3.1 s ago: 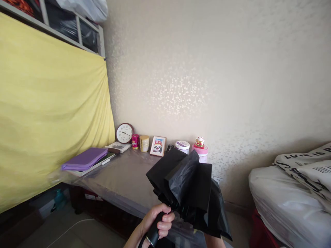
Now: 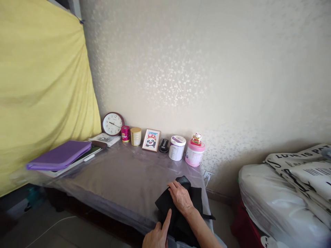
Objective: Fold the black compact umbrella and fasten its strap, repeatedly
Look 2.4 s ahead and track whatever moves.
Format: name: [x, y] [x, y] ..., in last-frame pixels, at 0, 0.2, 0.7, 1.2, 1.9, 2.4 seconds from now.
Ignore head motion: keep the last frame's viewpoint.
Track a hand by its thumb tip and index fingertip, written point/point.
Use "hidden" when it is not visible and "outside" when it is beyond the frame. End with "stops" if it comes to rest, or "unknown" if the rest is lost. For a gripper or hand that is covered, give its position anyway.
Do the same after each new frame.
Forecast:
left hand: [159, 243]/[170, 211] [159, 244]/[169, 210] [159, 242]/[167, 208] [162, 241]/[164, 208] [164, 238]/[163, 210] [164, 241]/[163, 211]
right hand: [171, 189]/[168, 188] [175, 203]/[170, 198] [177, 190]/[175, 182] [188, 179]/[186, 178] [198, 203]/[197, 202] [177, 186]/[178, 182]

